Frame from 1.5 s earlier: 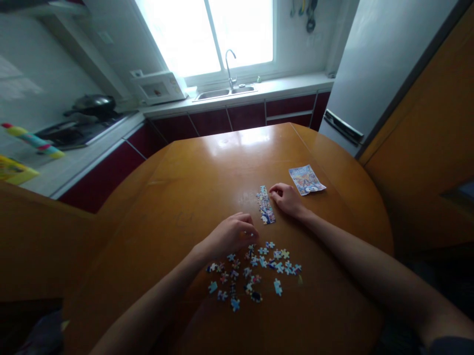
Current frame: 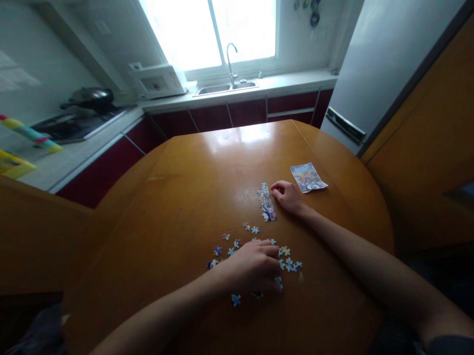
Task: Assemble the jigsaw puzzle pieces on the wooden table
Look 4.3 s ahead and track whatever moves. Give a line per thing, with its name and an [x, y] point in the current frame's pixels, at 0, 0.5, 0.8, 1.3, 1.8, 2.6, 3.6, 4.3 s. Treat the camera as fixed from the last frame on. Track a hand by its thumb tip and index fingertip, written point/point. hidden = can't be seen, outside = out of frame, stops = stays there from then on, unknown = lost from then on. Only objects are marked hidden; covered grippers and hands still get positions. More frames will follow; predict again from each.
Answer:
blue patterned puzzle piece: [290, 265] [290, 265] [290, 265] [290, 265] [290, 265] [290, 263] [281, 230] [294, 238]
left hand: [283, 295]/[273, 280] [278, 291]/[275, 282] [272, 284]/[277, 282] [265, 233]/[270, 225] [241, 205]/[243, 201] [243, 206]/[246, 202] [255, 218]/[259, 211] [239, 201]/[244, 199]
right hand: [274, 190]/[271, 191] [274, 191]/[271, 192] [274, 191]/[270, 192] [275, 190]/[270, 191] [276, 189]/[272, 189] [294, 263]/[295, 263] [281, 232]/[283, 232] [296, 237]/[294, 240]

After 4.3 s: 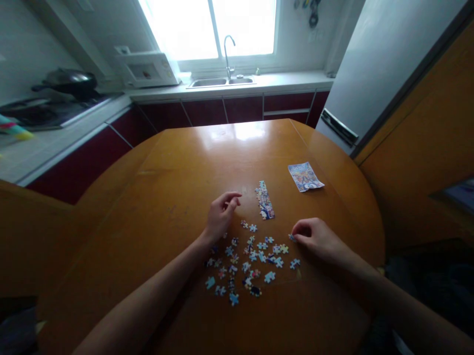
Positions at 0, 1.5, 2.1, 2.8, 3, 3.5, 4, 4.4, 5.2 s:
small light blue puzzle piece: [253, 228] [253, 229] [257, 217] [256, 213] [256, 214] [257, 214] [254, 188] stops
left hand: [237, 199]/[242, 197] [232, 197]/[236, 194] [242, 205]/[244, 203] [254, 217]/[256, 211] [254, 218]/[256, 212] [255, 217]/[256, 212] [253, 190]/[254, 187] [256, 187]/[257, 188] [253, 186]/[257, 186]
right hand: [294, 235]/[292, 238] [257, 229]/[252, 232] [260, 217]/[259, 219] [258, 213]/[258, 212] [258, 215]/[259, 216] [260, 214]/[258, 214] [272, 200]/[267, 200] [268, 197]/[261, 195] [265, 197]/[261, 190]

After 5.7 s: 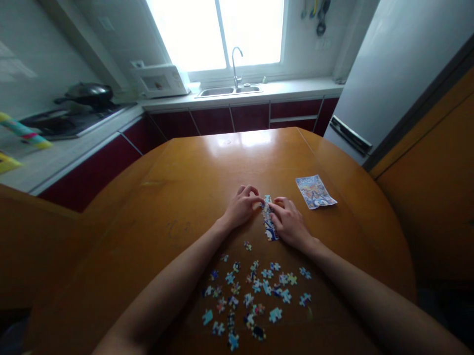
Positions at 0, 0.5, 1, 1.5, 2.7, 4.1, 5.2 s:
left hand: [257, 202]/[265, 204] [252, 201]/[260, 203] [254, 203]/[260, 199] [260, 207]/[263, 205] [251, 206]/[264, 202] [244, 200]/[253, 195] [246, 200]/[253, 195]
right hand: [272, 214]/[267, 205] [280, 205]/[273, 202] [275, 201]/[267, 199] [273, 202]/[266, 201] [275, 200]/[268, 200] [278, 200]/[272, 198] [277, 270]/[277, 274]

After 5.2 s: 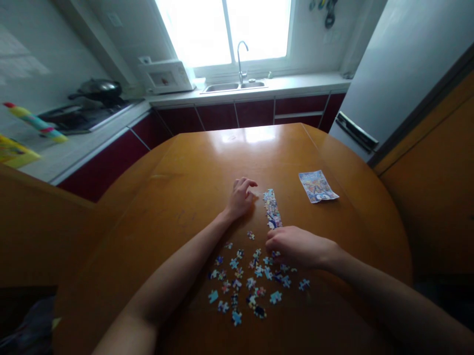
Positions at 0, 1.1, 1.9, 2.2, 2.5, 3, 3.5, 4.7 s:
turquoise puzzle piece: [276, 297] [276, 297] [276, 297] [276, 297] [275, 299] [275, 202] [268, 188] [267, 191]
pale blue knobbed puzzle piece: [286, 281] [286, 280] [282, 247] [286, 289] stops
left hand: [249, 193]/[256, 188] [249, 193]/[257, 188] [268, 202]/[271, 200] [262, 194]/[266, 195] [260, 192]/[263, 194] [273, 198]/[275, 193] [267, 191]/[267, 193] [265, 192]/[265, 193]
right hand: [277, 258]/[277, 261] [292, 280]/[287, 287] [288, 249]/[286, 251] [291, 287]/[286, 294] [282, 298]/[282, 305] [275, 208]/[278, 207] [268, 190]/[268, 189] [276, 190]/[270, 194]

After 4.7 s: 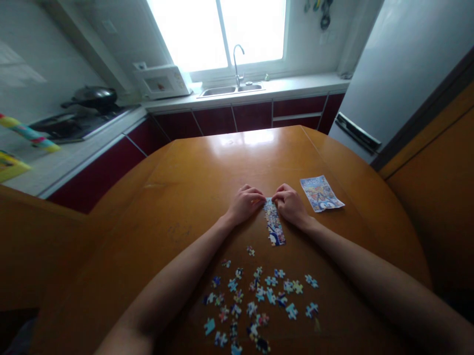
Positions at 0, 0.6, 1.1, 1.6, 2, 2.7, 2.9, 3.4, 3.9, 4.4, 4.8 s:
left hand: [265, 201]/[266, 202] [260, 201]/[268, 202] [254, 198]/[265, 199] [254, 200]/[266, 201] [257, 200]/[266, 203] [254, 201]/[266, 203] [255, 200]/[266, 203] [259, 200]/[265, 203] [255, 200]/[265, 203] [252, 202]/[265, 204] [256, 206]/[267, 206]

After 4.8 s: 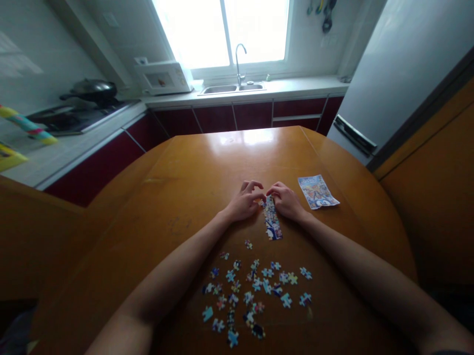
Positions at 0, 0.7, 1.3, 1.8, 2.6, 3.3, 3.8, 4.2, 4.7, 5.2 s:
dark navy puzzle piece: [258, 331] [258, 331] [264, 283] [268, 249] [264, 229] [266, 235] stops
left hand: [255, 202]/[265, 202] [258, 203]/[263, 205] [265, 342]/[266, 331] [263, 263]/[266, 259] [267, 231]/[261, 230] [264, 237]/[267, 237] [266, 239]/[267, 240] [265, 240]/[268, 241] [256, 236]/[266, 240] [257, 235]/[267, 240]
right hand: [275, 194]/[268, 196] [279, 189]/[275, 186] [290, 277]/[285, 284] [273, 256]/[269, 256] [267, 230]/[266, 232] [276, 221]/[273, 219] [278, 232]/[273, 239] [278, 234]/[273, 240] [278, 234]/[273, 241] [274, 239]/[269, 245]

